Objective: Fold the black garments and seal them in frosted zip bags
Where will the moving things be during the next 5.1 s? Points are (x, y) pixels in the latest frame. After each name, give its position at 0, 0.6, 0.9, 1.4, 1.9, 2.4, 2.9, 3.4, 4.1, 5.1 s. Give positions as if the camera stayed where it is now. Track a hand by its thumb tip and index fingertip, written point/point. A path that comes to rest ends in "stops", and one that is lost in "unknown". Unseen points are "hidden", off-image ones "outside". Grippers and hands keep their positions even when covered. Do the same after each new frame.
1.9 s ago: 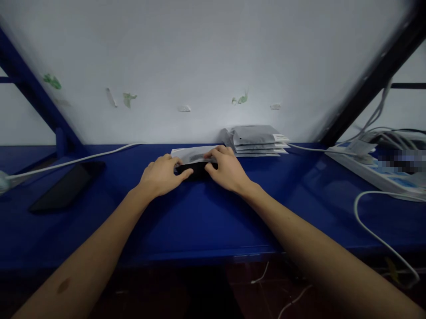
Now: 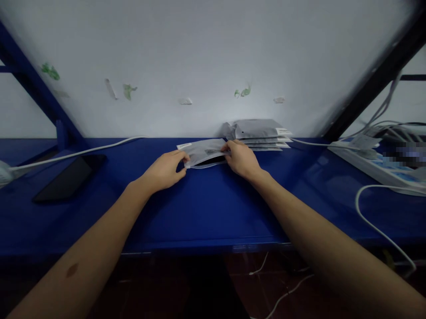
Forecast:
frosted zip bag: (203, 152) (197, 150) (197, 146) (199, 164) (176, 163) (154, 141) (149, 140) stops
left hand: (186, 169)/(191, 164) (192, 161)/(191, 164) (181, 146)/(180, 151) (192, 163)/(195, 160) (173, 156)/(163, 162) (171, 150)/(159, 147) (187, 152)/(188, 152) (190, 154)/(191, 156) (190, 155)/(192, 155) (193, 160)/(192, 161)
right hand: (227, 155)/(222, 152) (199, 161)/(200, 162) (228, 148)/(227, 149) (224, 154)/(221, 151) (222, 155)/(223, 147) (219, 157)/(222, 150) (219, 157)/(221, 154) (219, 158)/(221, 155) (218, 159)/(220, 156) (279, 141)/(286, 127)

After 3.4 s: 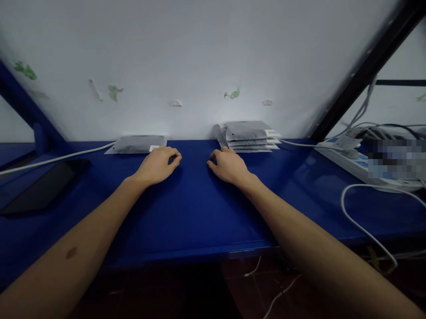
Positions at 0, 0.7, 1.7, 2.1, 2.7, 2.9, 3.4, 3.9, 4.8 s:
frosted zip bag: (250, 129) (250, 129) (250, 130) (229, 139) (193, 179) (197, 183) (202, 185) (196, 185) (195, 184)
left hand: (179, 157)/(182, 160) (180, 159)/(183, 159) (183, 164)/(183, 165) (184, 158)/(186, 152) (197, 166)/(192, 163) (202, 172)/(192, 167) (207, 179)/(204, 160) (207, 178)/(203, 164) (202, 174)/(200, 159)
right hand: (209, 161)/(212, 158) (208, 162)/(211, 159) (268, 143)/(274, 129) (254, 147)/(251, 141) (200, 178)/(203, 178) (213, 157)/(213, 159) (206, 153)/(210, 160) (221, 187)/(229, 196) (222, 162)/(222, 163)

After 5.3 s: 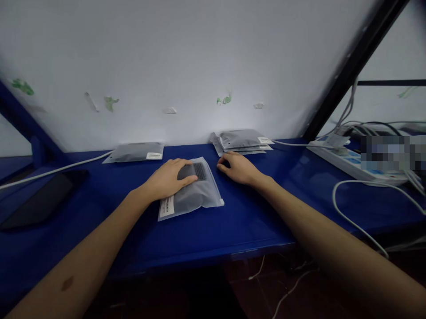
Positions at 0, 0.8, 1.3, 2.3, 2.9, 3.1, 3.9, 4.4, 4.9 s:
frosted zip bag: (190, 190) (189, 191) (189, 193) (170, 189) (139, 190) (137, 190) (131, 191) (120, 190) (120, 190)
black garment: hidden hidden hidden (229, 169) (203, 175) (204, 177) (212, 177) (194, 175) (225, 174)
left hand: (197, 177)/(194, 165) (199, 179)/(194, 164) (203, 184)/(199, 163) (182, 180)/(195, 171) (176, 167)/(173, 169) (174, 167)/(172, 168) (170, 160)/(167, 161) (171, 152)/(172, 159) (188, 171)/(178, 182)
right hand: (219, 166)/(219, 167) (219, 166)/(221, 168) (207, 167)/(210, 171) (231, 154)/(238, 152) (211, 178)/(215, 181) (204, 179)/(218, 183) (185, 184)/(196, 181) (192, 163)/(195, 166) (279, 153)/(278, 147)

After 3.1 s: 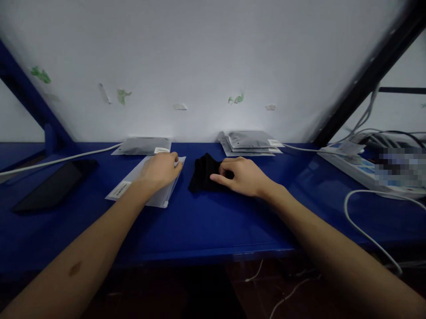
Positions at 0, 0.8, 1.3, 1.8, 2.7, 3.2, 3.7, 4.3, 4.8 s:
frosted zip bag: (146, 182) (141, 182) (132, 179) stops
black garment: (212, 175) (218, 175) (201, 172) (232, 173) (219, 170) (220, 170) (220, 170) (219, 171) (224, 167)
left hand: (181, 162)/(178, 163) (178, 154)/(175, 155) (180, 147)/(180, 154) (196, 167)/(184, 177) (187, 164)/(178, 174) (186, 162)/(178, 172) (184, 161)/(172, 173) (180, 163)/(180, 164) (175, 158)/(175, 160)
right hand: (211, 176)/(225, 181) (192, 179)/(202, 178) (201, 160)/(203, 162) (289, 156)/(288, 149) (263, 165)/(261, 167) (265, 165)/(262, 168) (263, 166)/(262, 169) (264, 161)/(255, 154) (270, 155)/(271, 157)

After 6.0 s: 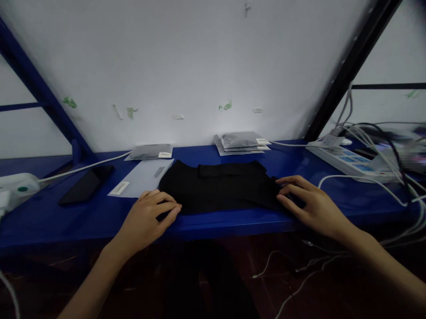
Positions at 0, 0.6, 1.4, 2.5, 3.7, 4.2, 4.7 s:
left hand: (178, 208)/(182, 210) (192, 183)/(192, 186) (198, 176)/(198, 175) (192, 167)/(193, 168) (199, 164)/(198, 165) stops
right hand: (279, 198)/(280, 199) (271, 172)/(271, 175) (247, 171)/(247, 172) (254, 170)/(249, 166) (238, 161)/(236, 162) (245, 159)/(241, 159) (247, 158)/(244, 160)

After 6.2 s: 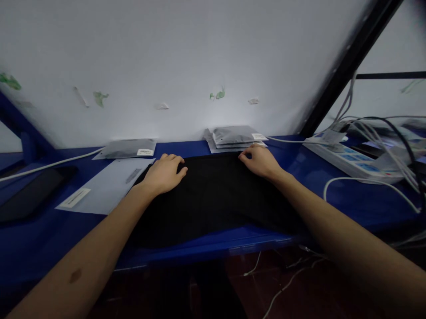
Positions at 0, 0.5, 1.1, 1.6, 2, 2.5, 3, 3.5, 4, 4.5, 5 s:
black garment: (212, 195) (213, 194) (207, 204) (207, 198) (211, 195) (210, 205) (211, 206) (209, 197) stops
left hand: (186, 168)/(184, 165) (186, 168)/(185, 164) (181, 159)/(181, 159) (179, 156)/(177, 156) (178, 161)/(181, 161) (187, 169)/(188, 171) (187, 174)/(180, 177) (187, 169)/(182, 172) stops
right hand: (241, 156)/(240, 161) (241, 154)/(240, 161) (240, 154)/(238, 157) (243, 151)/(242, 152) (248, 143)/(253, 151) (237, 159)/(239, 163) (239, 165)/(247, 169) (235, 159)/(244, 163) (237, 161)/(240, 163) stops

